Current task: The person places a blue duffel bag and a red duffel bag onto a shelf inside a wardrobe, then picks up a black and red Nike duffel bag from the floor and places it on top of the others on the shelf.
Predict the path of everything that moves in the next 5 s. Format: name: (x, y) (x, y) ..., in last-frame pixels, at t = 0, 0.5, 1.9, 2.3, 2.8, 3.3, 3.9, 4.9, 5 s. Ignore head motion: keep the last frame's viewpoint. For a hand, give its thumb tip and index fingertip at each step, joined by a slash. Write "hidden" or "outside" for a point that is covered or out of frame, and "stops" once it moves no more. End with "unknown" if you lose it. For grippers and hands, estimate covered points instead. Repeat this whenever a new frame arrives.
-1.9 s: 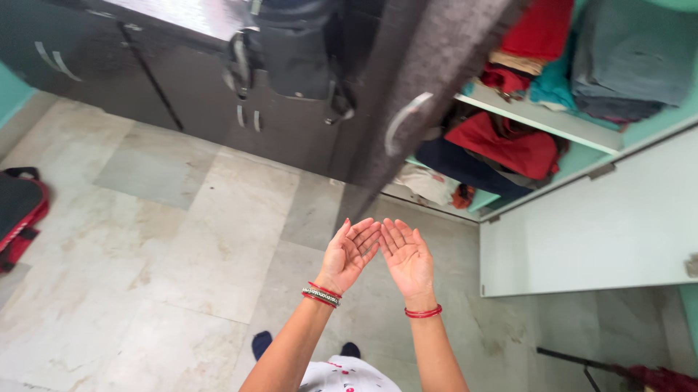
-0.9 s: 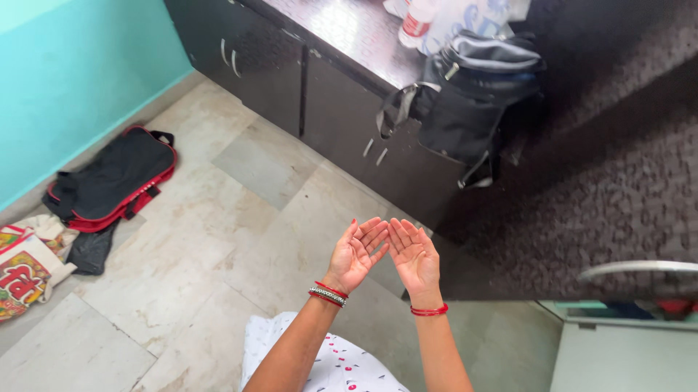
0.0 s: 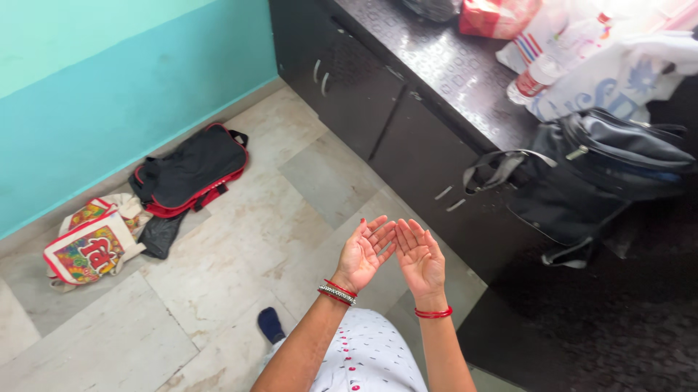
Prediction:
black and red Nike duffel bag: (191, 171) (191, 171) (191, 171) (191, 171) (191, 171) (204, 164) (196, 130) (263, 141) (275, 149)
left hand: (362, 220)/(384, 217) (276, 182)/(301, 177) (164, 130)/(182, 126) (166, 159)/(181, 158) (183, 198)/(190, 202) (178, 197)/(182, 201) (156, 135)/(159, 132) (231, 145)/(231, 135) (233, 142)/(229, 127)
right hand: (429, 232)/(412, 222) (342, 184)/(326, 178) (211, 122)/(201, 122) (209, 153)/(202, 154) (231, 180)/(227, 181) (247, 165)/(248, 168) (256, 128)/(256, 128) (317, 158)/(315, 160) (316, 159)/(315, 161)

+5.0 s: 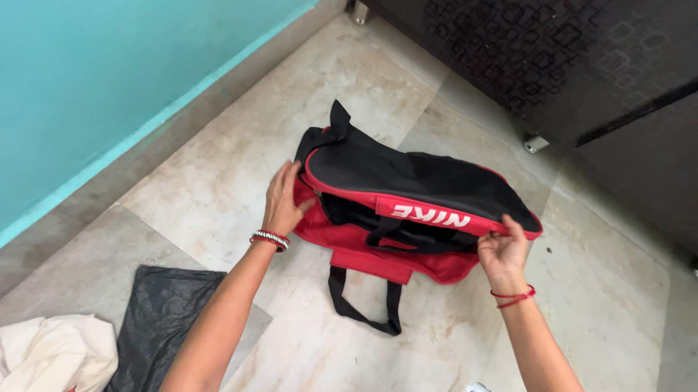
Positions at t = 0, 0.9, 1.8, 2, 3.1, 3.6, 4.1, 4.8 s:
black and red Nike duffel bag: (409, 201) (411, 214) (408, 213) (405, 213) (400, 210) (397, 211) (395, 213) (377, 205)
left hand: (310, 199)/(297, 163) (380, 245)/(358, 229) (344, 258)/(342, 257) (337, 254)/(334, 255) (368, 258)/(368, 253) (360, 259)/(359, 255) (340, 252)/(344, 245) (303, 231)/(308, 225)
right hand: (504, 215)/(501, 219) (350, 255)/(367, 256) (359, 255)/(363, 260) (375, 253)/(377, 240) (384, 256)/(393, 269) (385, 262)/(396, 270) (418, 260)/(423, 250) (417, 258)/(422, 252)

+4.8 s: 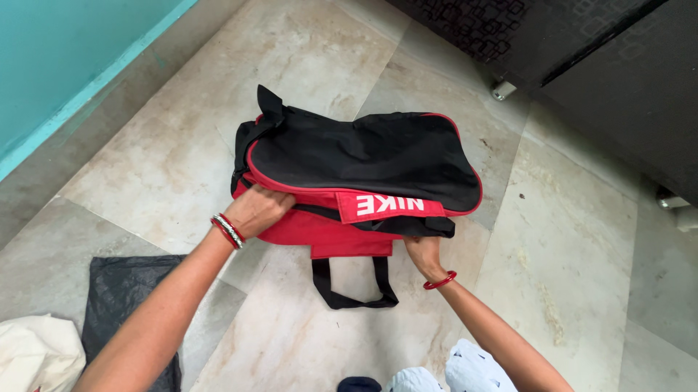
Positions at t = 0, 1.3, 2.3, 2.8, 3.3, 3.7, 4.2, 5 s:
black and red Nike duffel bag: (354, 174) (349, 175) (345, 180) (344, 180) (340, 176) (338, 174) (343, 177) (343, 186)
left hand: (281, 206)/(285, 200) (362, 240)/(359, 239) (342, 236)/(346, 235) (340, 242)/(347, 238) (300, 257)/(314, 235) (303, 273)/(315, 235) (295, 258)/(310, 241) (293, 256)/(301, 254)
right hand: (402, 227)/(408, 221) (402, 243)/(415, 229) (443, 241)/(447, 235) (451, 232)/(453, 228) (377, 226)/(392, 190) (351, 233)/(361, 181) (357, 209)/(358, 206) (344, 269)/(348, 219)

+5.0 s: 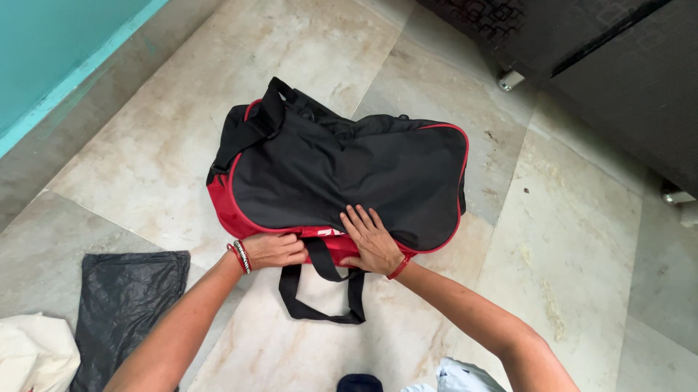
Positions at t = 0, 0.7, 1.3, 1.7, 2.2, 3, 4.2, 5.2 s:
black and red Nike duffel bag: (340, 180) (340, 181) (339, 185) (334, 176) (330, 173) (329, 193) (321, 210) (332, 204)
left hand: (290, 252)/(298, 250) (290, 234)/(306, 207) (306, 254)/(312, 241) (307, 199)/(301, 162) (235, 145)/(213, 139) (233, 165)/(216, 146) (266, 204)/(284, 197) (322, 234)/(325, 220)
right hand: (342, 266)/(346, 214) (347, 289)/(344, 232) (360, 242)/(355, 214) (341, 219)/(342, 192) (422, 122)/(457, 114) (432, 117)/(428, 122) (397, 144)/(389, 122) (375, 225)/(343, 208)

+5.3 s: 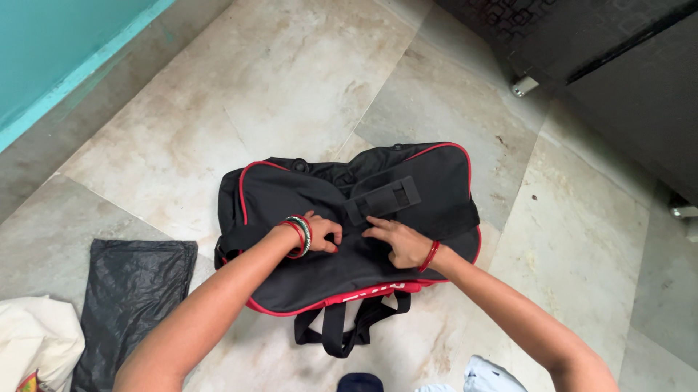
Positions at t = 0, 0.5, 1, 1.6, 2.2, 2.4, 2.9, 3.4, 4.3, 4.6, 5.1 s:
black and red Nike duffel bag: (349, 229) (349, 225) (348, 226) (343, 232) (341, 239) (340, 236) (341, 238) (340, 224) (330, 223) (350, 259) outside
left hand: (332, 253)/(335, 244) (356, 275)/(348, 220) (334, 308)/(354, 255) (347, 279)/(343, 268) (337, 257)/(339, 249) (255, 185)/(229, 178) (238, 229)/(232, 248) (201, 220)/(213, 215) (144, 237)/(161, 219) (78, 313)/(104, 258) outside
right hand: (396, 251)/(365, 235) (385, 243)/(362, 214) (372, 250)/(358, 223) (366, 246)/(353, 220) (449, 184)/(449, 176) (451, 200)/(471, 194) (442, 229)/(439, 222) (455, 229)/(452, 217) (496, 250)/(471, 232) (565, 298)/(528, 268) outside

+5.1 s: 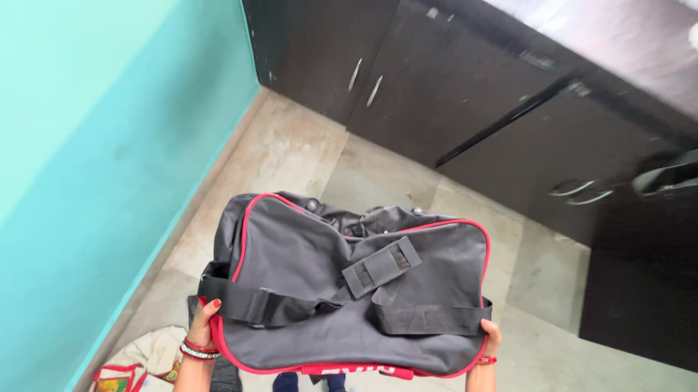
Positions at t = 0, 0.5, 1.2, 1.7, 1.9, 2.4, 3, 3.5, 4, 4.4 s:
black and red Nike duffel bag: (349, 287) (375, 321) outside outside outside outside outside outside outside outside
left hand: (217, 302)/(223, 280) (177, 351)/(195, 307) (254, 391)/(266, 313) outside/(417, 371) outside outside outside outside outside outside
right hand: (484, 318)/(469, 291) (560, 383)/(528, 338) outside outside outside outside outside outside outside outside

